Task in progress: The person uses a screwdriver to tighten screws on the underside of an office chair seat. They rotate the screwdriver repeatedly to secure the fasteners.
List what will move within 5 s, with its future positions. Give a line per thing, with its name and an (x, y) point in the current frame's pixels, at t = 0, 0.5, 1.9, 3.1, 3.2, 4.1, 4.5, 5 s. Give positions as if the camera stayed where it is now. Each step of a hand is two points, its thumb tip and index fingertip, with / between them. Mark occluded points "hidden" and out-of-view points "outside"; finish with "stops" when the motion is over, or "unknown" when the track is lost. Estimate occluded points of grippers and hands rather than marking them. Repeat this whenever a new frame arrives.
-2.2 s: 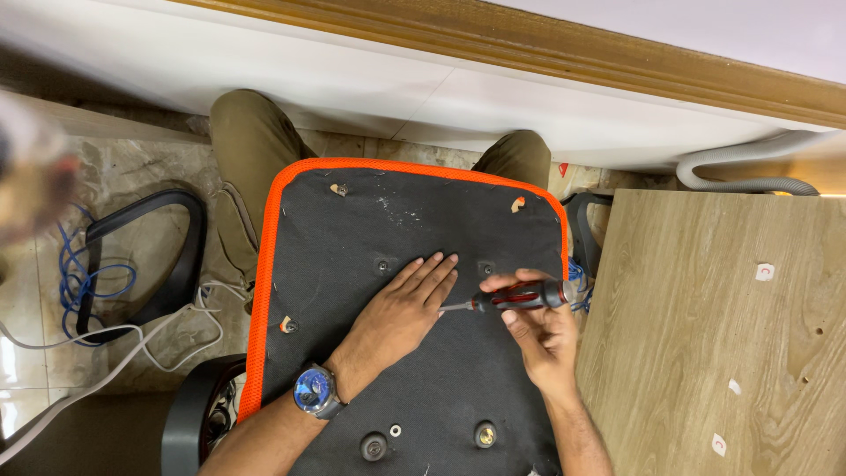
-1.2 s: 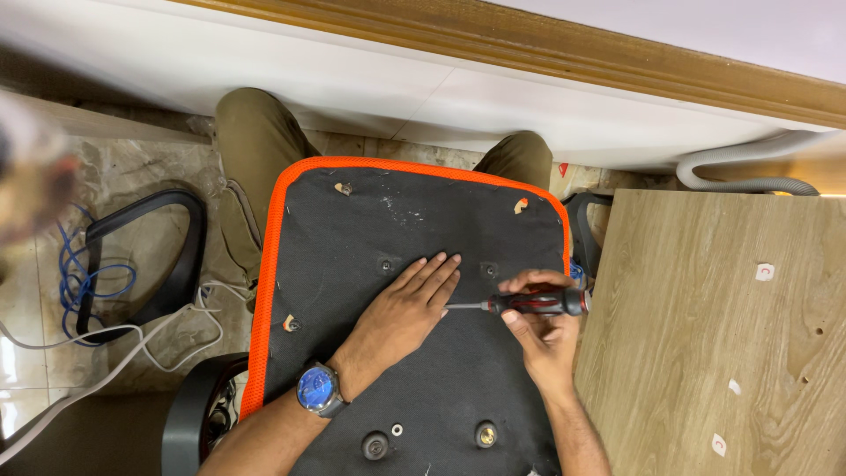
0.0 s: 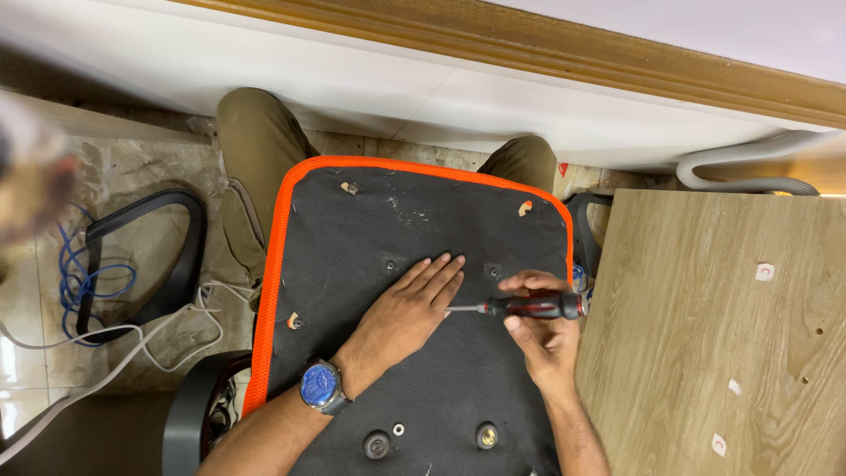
black and red screwdriver: (520, 307) (510, 301) (505, 298) (513, 311) (512, 305) (516, 324) (508, 319) (507, 330)
left hand: (448, 309)/(457, 273) (442, 313)/(453, 274) (441, 308)/(447, 270) (439, 310)/(453, 273) (438, 311)/(452, 274) (458, 330)/(463, 300) (442, 319)/(463, 299) (443, 327)/(451, 316)
right hand: (506, 318)/(526, 288) (499, 329)/(522, 289) (488, 310)/(507, 274) (491, 320)/(517, 290) (495, 310)/(519, 286) (495, 337)/(519, 302) (490, 333)/(510, 302) (477, 348)/(496, 314)

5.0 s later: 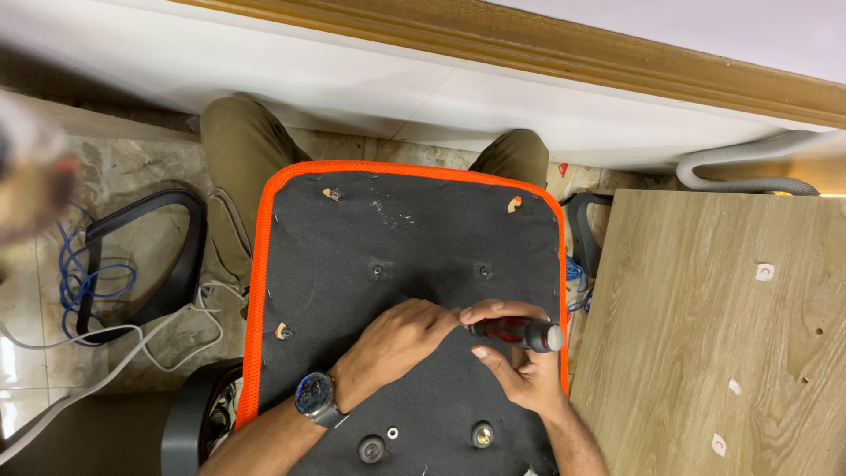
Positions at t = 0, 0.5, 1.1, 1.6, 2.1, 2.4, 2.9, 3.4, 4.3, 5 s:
black and red screwdriver: (506, 331) (516, 326) (513, 324) (510, 329) (516, 324) (511, 319) (472, 324) (495, 347) (476, 310) (446, 335)
left hand: (443, 328)/(451, 316) (452, 322)/(451, 322) (447, 319)/(450, 315) (448, 324)/(449, 316) (447, 322)/(456, 317) (456, 340)/(468, 309) (463, 342)/(473, 304) (482, 366)/(491, 315) (471, 338)/(471, 292) (472, 350)/(477, 324)
right hand: (477, 349)/(495, 314) (490, 336)/(513, 305) (481, 334)/(514, 298) (480, 341)/(506, 306) (482, 340)/(506, 302) (477, 326)/(490, 302) (460, 332)/(470, 317) (465, 340)/(469, 339) (461, 341)/(457, 342) (461, 339)/(449, 327)

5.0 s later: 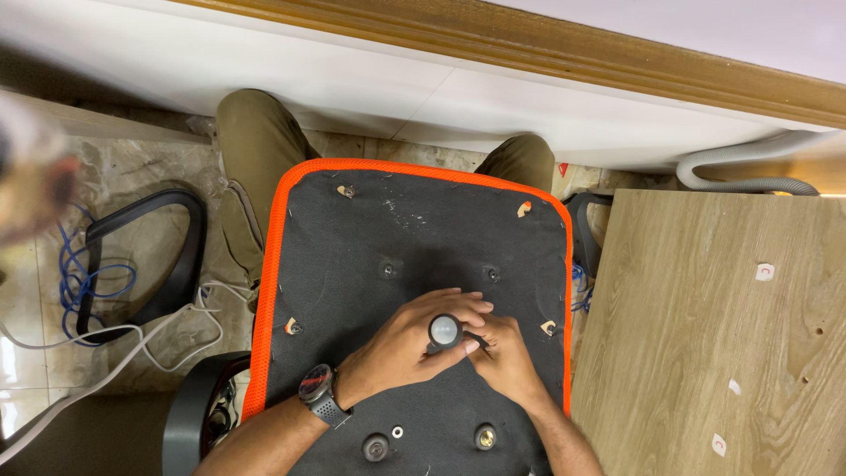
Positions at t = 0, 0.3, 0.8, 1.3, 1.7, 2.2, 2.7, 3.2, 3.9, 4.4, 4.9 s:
black and red screwdriver: (448, 335) (442, 344) (430, 357) (419, 345) (427, 331) (426, 327) (418, 336) (414, 331) (431, 315) (421, 330) (437, 307)
left hand: (474, 349)/(479, 323) (475, 352)/(481, 319) (469, 364)/(474, 319) (463, 348)/(468, 310) (474, 340)/(468, 299) (462, 335)/(469, 302) (468, 342)/(460, 295) (461, 331)/(445, 316) (458, 327)/(463, 301) (464, 336)/(461, 301) (453, 326)/(448, 292)
right hand: (462, 339)/(450, 326) (471, 343)/(456, 319) (457, 332)/(445, 315) (467, 343)/(442, 323) (472, 322)/(453, 304) (458, 324)/(444, 314) (459, 316)/(458, 313) (456, 329)/(447, 320) (456, 324)/(449, 317) (460, 319)/(452, 313) (447, 325)/(452, 300)

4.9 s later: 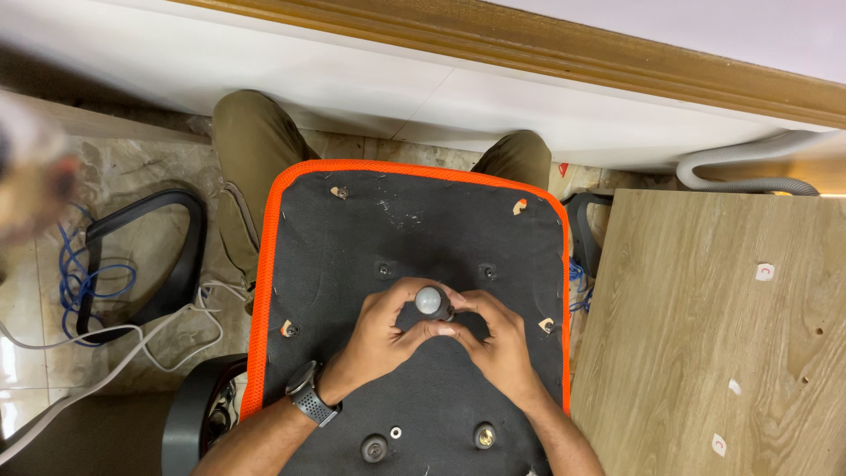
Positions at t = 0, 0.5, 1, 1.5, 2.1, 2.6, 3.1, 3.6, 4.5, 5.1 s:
black and red screwdriver: (436, 307) (428, 325) (427, 316) (422, 316) (415, 315) stops
left hand: (453, 326)/(447, 291) (454, 344)/(460, 312) (453, 335)/(453, 302) (451, 331)/(449, 307) (446, 326)/(447, 306) (444, 329)/(444, 310) stops

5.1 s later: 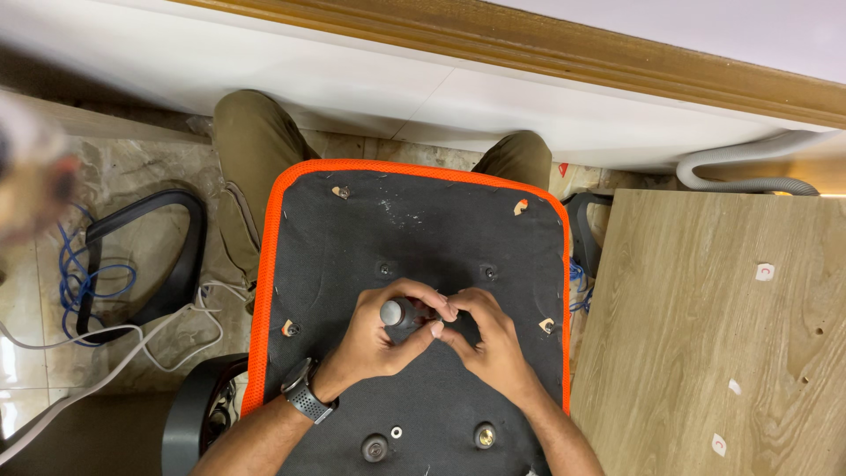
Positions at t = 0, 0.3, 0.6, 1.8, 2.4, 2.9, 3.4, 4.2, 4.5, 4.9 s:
black and red screwdriver: (411, 316) (411, 317) (415, 319) (410, 315) (415, 315) (410, 312) (414, 315) (437, 318) (460, 315) (528, 333)
left hand: (439, 326)/(443, 308) (441, 328)/(443, 311) (443, 329)/(445, 311) (439, 324)/(441, 308) (441, 325)/(442, 310) (437, 323)/(441, 308) (440, 326)/(444, 312) (453, 342)/(440, 301) (463, 356)/(459, 279) (465, 343)/(472, 316)
right hand: (443, 329)/(447, 307) (447, 318)/(450, 300) (448, 314)/(449, 301) (439, 332)/(446, 310) (439, 321)/(443, 306) (438, 327)/(444, 309) (448, 317)/(444, 310) (448, 321)/(451, 303) (450, 320)/(462, 306) (515, 337)/(512, 322)

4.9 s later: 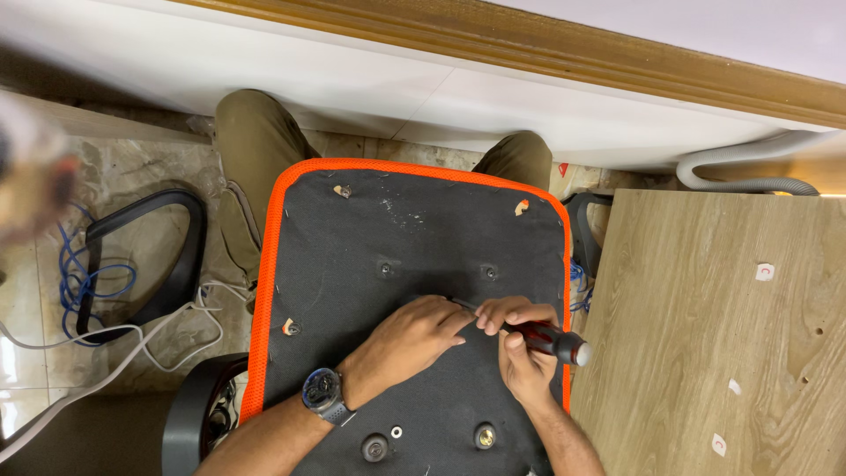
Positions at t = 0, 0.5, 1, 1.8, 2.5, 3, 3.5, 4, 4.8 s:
black and red screwdriver: (527, 333) (513, 323) (510, 334) (498, 331) (509, 324) (512, 311) (511, 312) (513, 322) (516, 316)
left hand: (464, 342)/(471, 316) (444, 319)/(450, 307) (454, 325)/(457, 311) (454, 324)/(458, 304) (455, 327)/(443, 319) (440, 314)/(435, 311) (453, 317)/(448, 290) (448, 317)/(449, 290) (460, 322)/(453, 280)
right hand: (514, 337)/(511, 322) (497, 334)/(517, 297) (481, 340)/(503, 312) (468, 339)/(469, 306) (483, 338)/(508, 297) (487, 331)/(516, 296) (491, 329)/(513, 292) (483, 331)/(512, 294) (484, 324)/(517, 290)

